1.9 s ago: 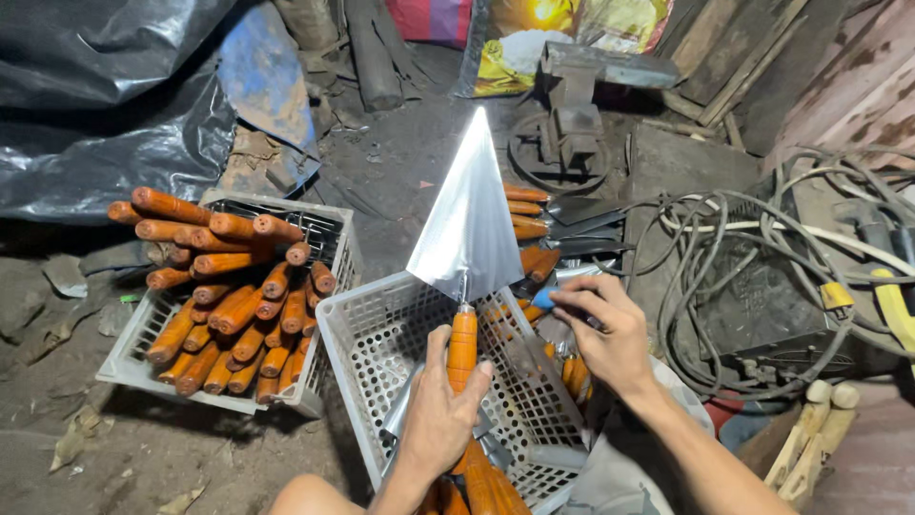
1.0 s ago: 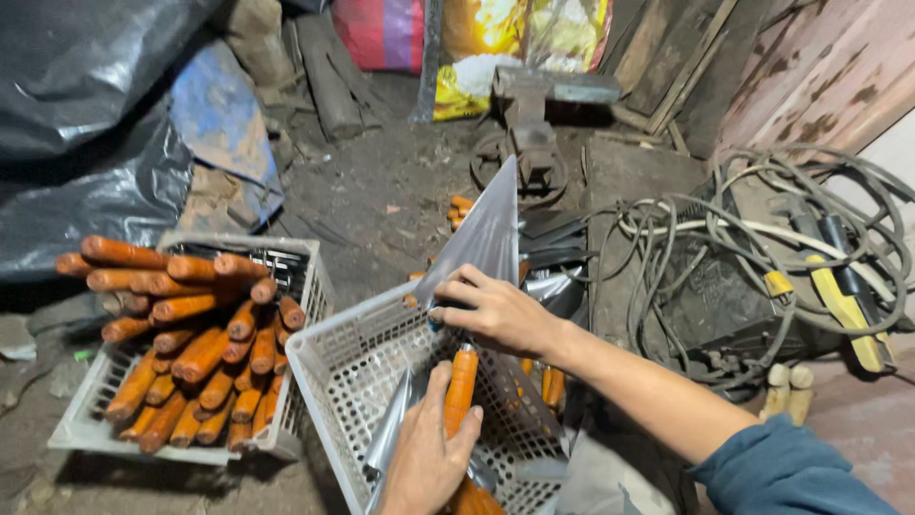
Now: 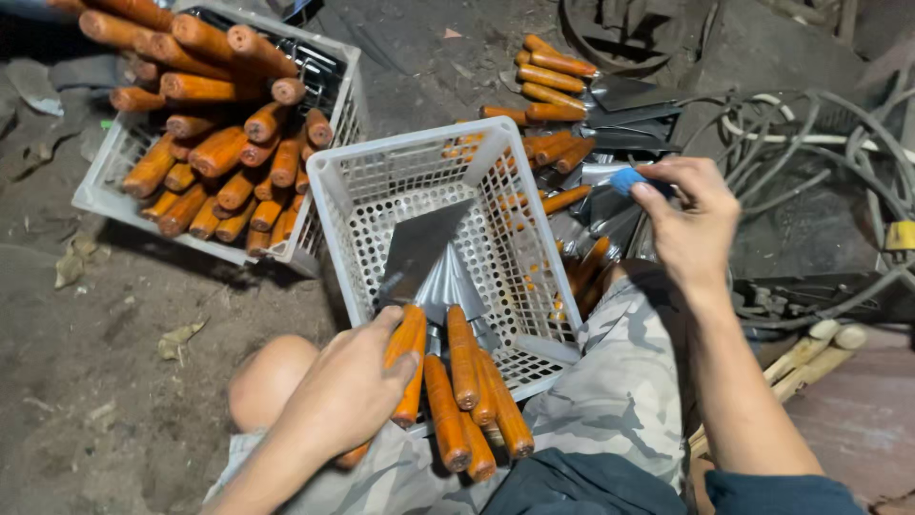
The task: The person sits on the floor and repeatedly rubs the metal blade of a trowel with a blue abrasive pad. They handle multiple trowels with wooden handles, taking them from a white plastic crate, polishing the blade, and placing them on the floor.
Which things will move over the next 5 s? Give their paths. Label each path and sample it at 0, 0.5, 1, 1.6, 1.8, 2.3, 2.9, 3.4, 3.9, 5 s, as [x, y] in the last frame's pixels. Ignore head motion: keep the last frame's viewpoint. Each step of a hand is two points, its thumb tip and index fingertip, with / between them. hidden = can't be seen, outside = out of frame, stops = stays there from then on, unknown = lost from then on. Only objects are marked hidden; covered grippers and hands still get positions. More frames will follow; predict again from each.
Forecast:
blue abrasive pad: [626, 180] [649, 181] [740, 186] [757, 311] [664, 279] hidden hidden hidden [668, 222] outside
steel trowel with orange wooden handle: [413, 275] [395, 300] stops
steel trowel with orange wooden handle: hidden [607, 232] [607, 232] [607, 232] [602, 212] [646, 119] [418, 93] [502, 74] [472, 102] [516, 166]
left hand: [405, 362]/[389, 312] [383, 359]/[388, 334] [492, 298]/[488, 295] [577, 275]/[564, 269] [573, 253]/[567, 246] [548, 209]/[556, 167] [391, 205]/[374, 185] [436, 201]/[425, 212] [474, 221]/[459, 227] [509, 308]/[491, 305]
right hand: [637, 191]/[648, 169] [647, 193]/[658, 178] [748, 195]/[758, 180] [767, 321]/[784, 311] [675, 290]/[678, 280] [638, 282]/[635, 280] [645, 271]/[640, 265] [652, 275]/[648, 269] [674, 233]/[671, 212] outside

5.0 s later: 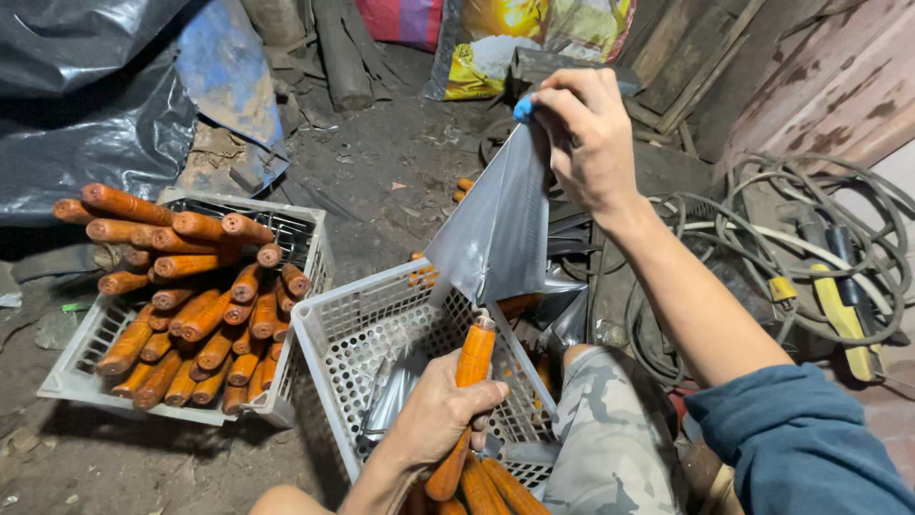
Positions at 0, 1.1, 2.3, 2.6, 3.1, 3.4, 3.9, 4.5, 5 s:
blue abrasive pad: [523, 109] [464, 271] [520, 136] [513, 268] [430, 287] [480, 283] [440, 297] [556, 215] [469, 298]
steel trowel with orange wooden handle: [490, 269] [462, 291] [484, 265] [439, 242] [426, 256] [406, 263] [441, 266] [449, 280] [467, 276]
left hand: [503, 391]/[487, 393] [498, 399]/[491, 391] [492, 382]/[483, 383] [461, 355]/[453, 350] [455, 347]/[451, 338] [430, 317]/[418, 309] [468, 342]/[465, 355] [474, 360]/[464, 355] [474, 369]/[472, 353]
right hand: [543, 130]/[538, 102] [501, 274]/[475, 255] [557, 154]/[546, 123] [551, 289]/[523, 260] [466, 317]/[440, 284] [499, 304]/[487, 279] [470, 300]/[455, 288] [564, 226]/[569, 209] [509, 308]/[479, 284]

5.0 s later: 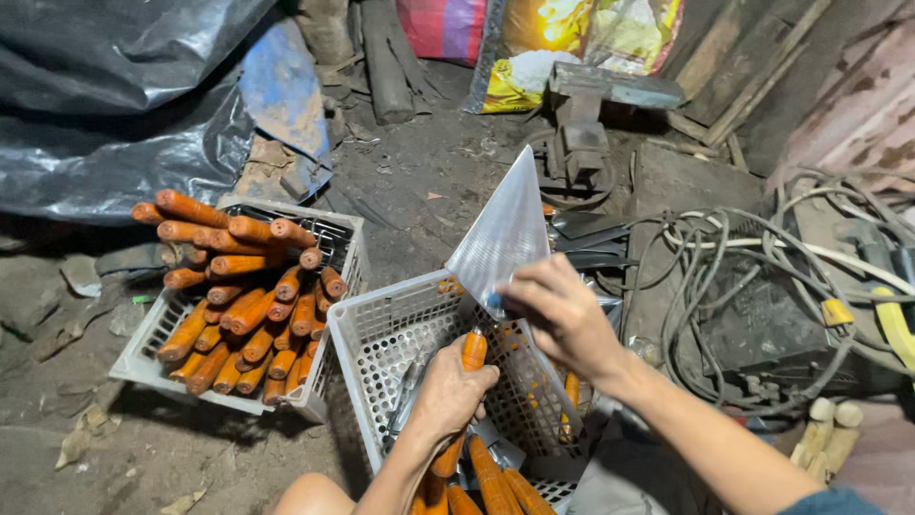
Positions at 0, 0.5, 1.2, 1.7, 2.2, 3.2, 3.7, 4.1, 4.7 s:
blue abrasive pad: [495, 300] [495, 265] [576, 152] [524, 310] [593, 136] [499, 272] [533, 256] [551, 247] [548, 257]
steel trowel with orange wooden handle: [493, 278] [503, 290] [520, 305] [484, 280] [525, 290] [491, 249] [455, 312] [420, 371] [484, 385]
left hand: [496, 371]/[495, 356] [496, 382]/[491, 362] [497, 384]/[485, 380] [492, 366]/[485, 362] [516, 376]/[502, 385] [505, 367]/[478, 328] [427, 430]/[425, 388] [436, 439]/[407, 407] [524, 424]/[493, 392]
right hand: [534, 313]/[506, 287] [518, 279]/[507, 250] [592, 169]/[591, 147] [550, 336]/[533, 308] [606, 144]/[609, 121] [532, 289]/[509, 263] [600, 152]/[621, 145] [557, 252]/[562, 237] [550, 259]/[558, 245]

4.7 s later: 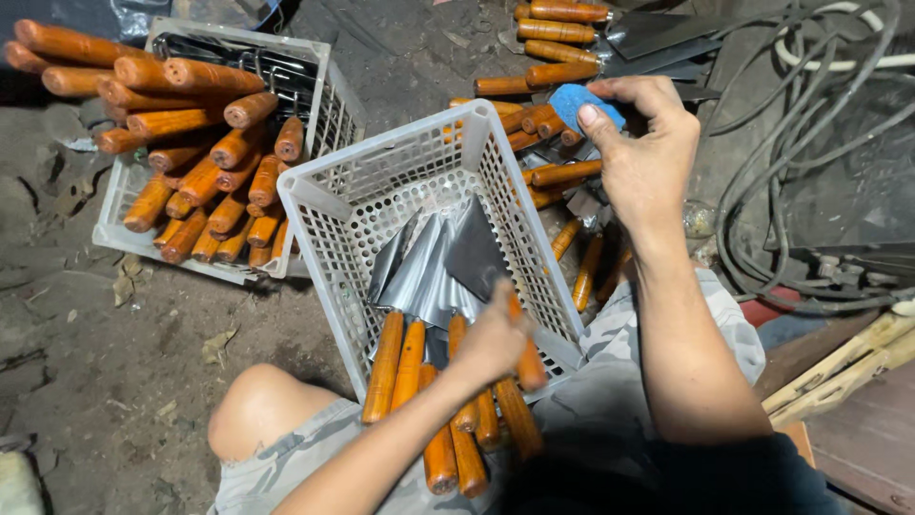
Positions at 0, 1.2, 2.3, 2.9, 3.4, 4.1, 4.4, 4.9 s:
blue abrasive pad: [579, 106] [664, 72] [662, 211] [678, 210] [692, 209] [723, 116] [408, 155] [478, 24]
steel trowel with orange wooden handle: hidden hidden [600, 161] [602, 174] [648, 88] [379, 117] [365, 201] [424, 221]
left hand: [531, 315]/[503, 273] [496, 325]/[472, 296] [556, 235]/[544, 230] [574, 193]/[565, 174] [555, 137]/[565, 114] [451, 255]/[432, 254] [457, 353]/[455, 336] [466, 379]/[471, 360]
right hand: [583, 110]/[598, 85] [670, 85]/[691, 59] [671, 213]/[672, 208] [681, 226]/[678, 207] [703, 229]/[706, 202] [743, 144]/[772, 120] [460, 188]/[416, 161] [554, 62]/[494, 17]

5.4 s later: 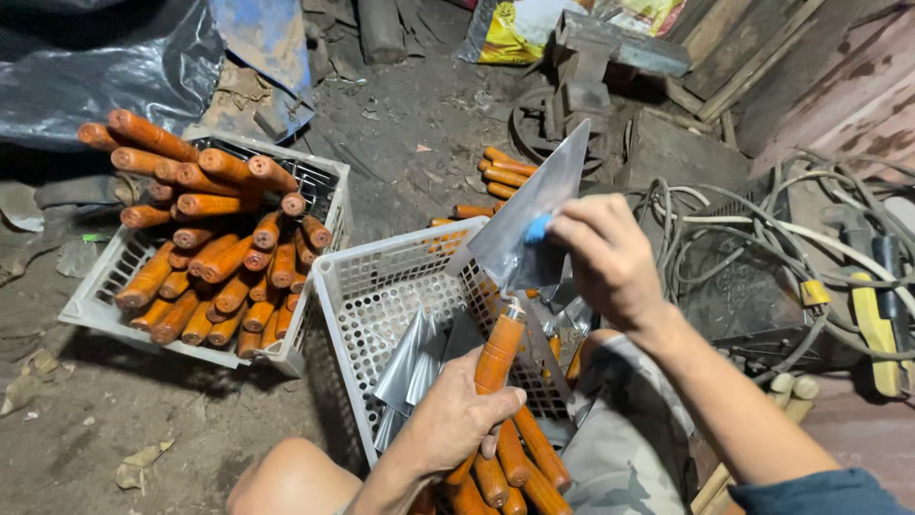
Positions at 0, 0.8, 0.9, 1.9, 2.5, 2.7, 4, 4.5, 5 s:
blue abrasive pad: [539, 227] [481, 257] [481, 246] [532, 263] [515, 287] [523, 270] [563, 185] [512, 217] [489, 226]
steel trowel with orange wooden handle: [519, 257] [526, 268] [522, 273] [488, 245] [476, 242] [440, 241] [496, 258] [495, 269] [492, 275]
left hand: [520, 397]/[523, 375] [518, 402]/[522, 376] [519, 404]/[524, 380] [491, 343]/[481, 322] [480, 330]/[467, 321] [448, 304]/[451, 300] [475, 343]/[451, 313] [472, 354]/[451, 322] [471, 364]/[452, 322]
right hand: [558, 247]/[549, 229] [512, 270]/[490, 246] [507, 266]/[486, 243] [554, 299]/[539, 272] [530, 311]/[521, 283] [540, 292]/[536, 271] [580, 206]/[583, 186] [534, 227]/[527, 202] [499, 235]/[494, 211]

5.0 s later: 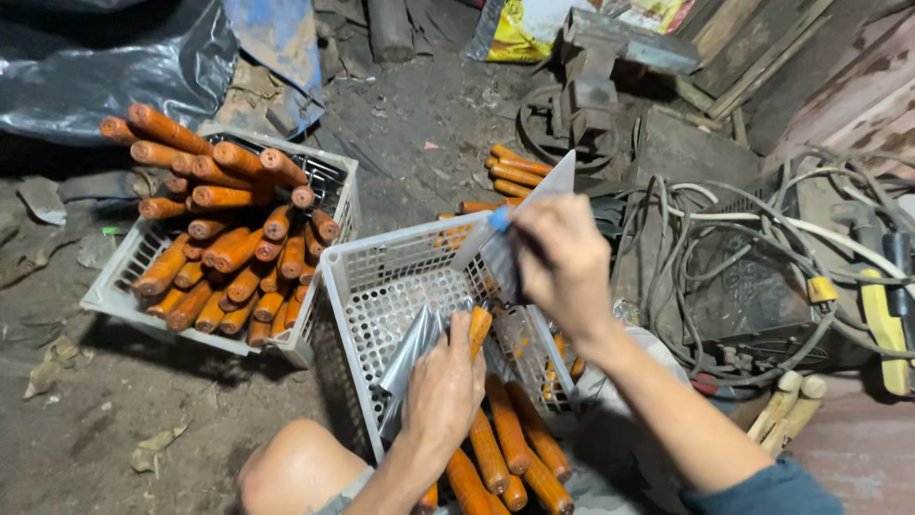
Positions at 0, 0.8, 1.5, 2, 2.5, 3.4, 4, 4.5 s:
blue abrasive pad: [502, 217] [508, 303] [611, 220] [751, 231] [743, 329] [656, 350] [643, 306] [623, 297]
steel trowel with orange wooden handle: [500, 269] [476, 257] [408, 326] [339, 384] [343, 369] stops
steel trowel with orange wooden handle: hidden hidden hidden [617, 253] [573, 274] [593, 251] [623, 211] [582, 228]
left hand: [477, 356]/[460, 313] [464, 337]/[444, 309] [420, 364]/[401, 348] [400, 420]/[387, 407] [517, 298]/[513, 296] [533, 278]/[536, 268] [474, 331]/[447, 298] [461, 363]/[448, 341]
right hand: [511, 227]/[507, 202] [557, 313]/[533, 286] [617, 229]/[626, 213] [759, 248]/[773, 235] [752, 336]/[761, 325] [655, 354]/[659, 344] [642, 311]/[647, 304] [635, 298]/[631, 289]

